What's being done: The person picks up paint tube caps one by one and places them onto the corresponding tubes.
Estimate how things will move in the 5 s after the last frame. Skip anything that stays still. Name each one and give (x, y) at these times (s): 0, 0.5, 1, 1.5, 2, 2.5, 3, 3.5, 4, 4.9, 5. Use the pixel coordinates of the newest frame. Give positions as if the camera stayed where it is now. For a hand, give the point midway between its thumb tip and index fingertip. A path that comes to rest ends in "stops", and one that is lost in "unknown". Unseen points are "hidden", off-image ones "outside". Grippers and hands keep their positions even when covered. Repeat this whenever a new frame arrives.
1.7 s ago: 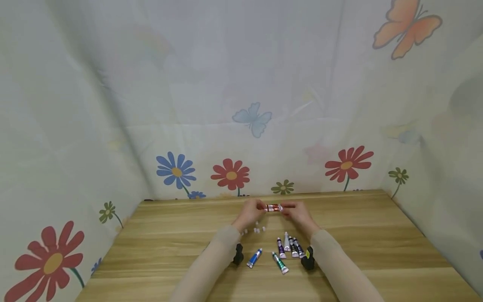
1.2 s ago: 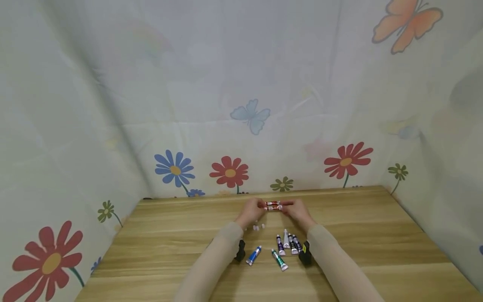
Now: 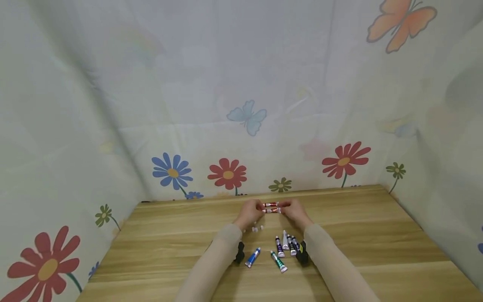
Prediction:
left hand: (259, 210) (257, 210) (240, 210) (229, 222) (224, 232) (232, 230) (236, 228) (238, 229) (240, 230) (234, 233) (233, 233)
right hand: (274, 207) (276, 207) (282, 209) (295, 216) (294, 236) (290, 241) (290, 242) (292, 243) stops

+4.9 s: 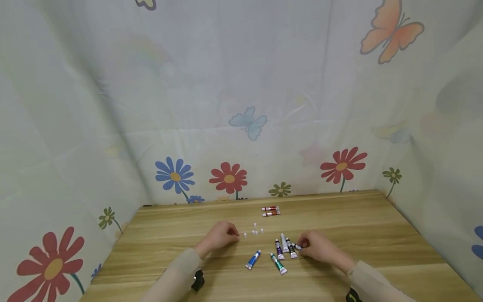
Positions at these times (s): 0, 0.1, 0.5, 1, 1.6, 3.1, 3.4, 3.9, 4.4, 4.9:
dark blue paint tube: (300, 247) (300, 247) (303, 239) (301, 232) (293, 237) (280, 246) stops
small white cap: (239, 237) (238, 237) (234, 232) (235, 228) (248, 232) (269, 246) stops
left hand: (235, 235) (234, 235) (230, 229) (232, 225) (245, 229) (267, 245) (267, 244) (265, 242) stops
right hand: (292, 247) (293, 247) (294, 239) (294, 231) (286, 236) (270, 246) (270, 246) stops

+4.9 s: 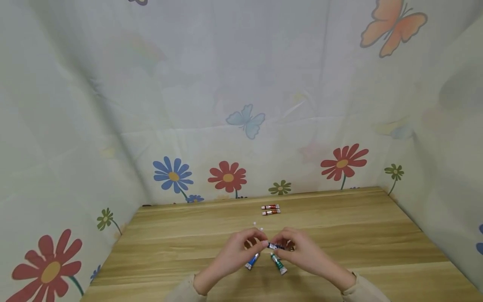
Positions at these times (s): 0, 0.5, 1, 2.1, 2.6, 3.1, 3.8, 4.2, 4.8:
dark blue paint tube: (278, 247) (279, 247) (277, 248) (274, 253) (272, 250) (271, 248) (267, 238) (266, 231) (270, 209)
small white cap: (267, 244) (267, 246) (266, 245) hidden hidden hidden (256, 238) (255, 232) (260, 210)
left hand: (263, 240) (264, 243) (262, 242) (262, 249) (260, 245) (258, 244) (252, 235) (251, 226) (256, 208)
right hand: (266, 245) (267, 246) (266, 246) (265, 251) (264, 248) (267, 249) (268, 238) (268, 229) (272, 203)

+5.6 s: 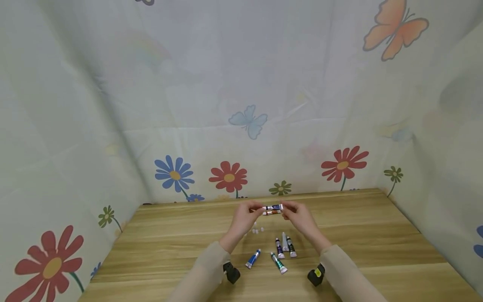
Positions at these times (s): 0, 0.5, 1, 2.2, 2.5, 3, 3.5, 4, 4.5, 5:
dark blue paint tube: (274, 207) (275, 208) (273, 211) (274, 215) stops
small white cap: (264, 208) (265, 209) (263, 212) (265, 217) stops
left hand: (259, 206) (259, 210) (257, 211) (260, 216) (261, 215) (261, 216) (260, 215) (250, 216) (241, 222) (243, 230)
right hand: (277, 204) (278, 206) (277, 209) (277, 213) (277, 214) (277, 214) (277, 215) (280, 218) (285, 230) (284, 237)

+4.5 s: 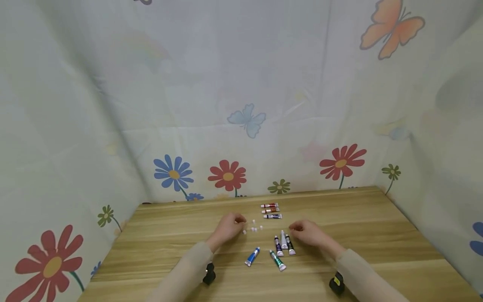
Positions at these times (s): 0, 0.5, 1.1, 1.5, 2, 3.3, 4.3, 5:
black paint tube: (290, 245) (290, 245) (289, 242) (290, 242) (293, 243) (306, 221) (290, 216) (279, 218)
small white cap: (244, 232) (244, 232) (245, 232) (245, 234) (244, 238) (226, 220) (237, 212) (250, 215)
left hand: (240, 221) (242, 228) (242, 231) (242, 233) (241, 237) (225, 219) (234, 211) (247, 215)
right hand: (284, 228) (283, 235) (282, 241) (285, 242) (289, 243) (300, 223) (285, 217) (274, 219)

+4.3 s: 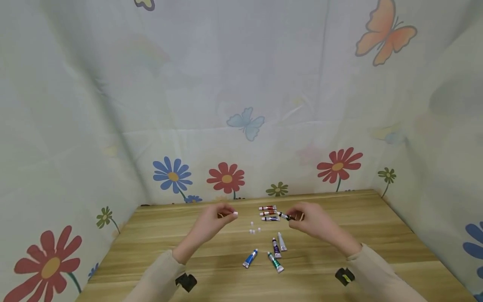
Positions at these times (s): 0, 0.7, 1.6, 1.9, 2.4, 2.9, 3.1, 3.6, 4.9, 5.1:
black paint tube: (288, 217) (277, 219) (270, 225) (270, 225) (267, 224) (264, 223) (264, 225) (264, 228) stops
small white cap: (235, 213) (249, 216) (255, 221) (257, 222) (256, 219) (253, 219) (254, 221) (253, 225) stops
left hand: (233, 213) (245, 216) (253, 220) (254, 222) (252, 218) (251, 216) (249, 218) (249, 225) stops
right hand: (282, 218) (272, 220) (265, 225) (265, 227) (262, 224) (260, 224) (261, 225) (259, 228) stops

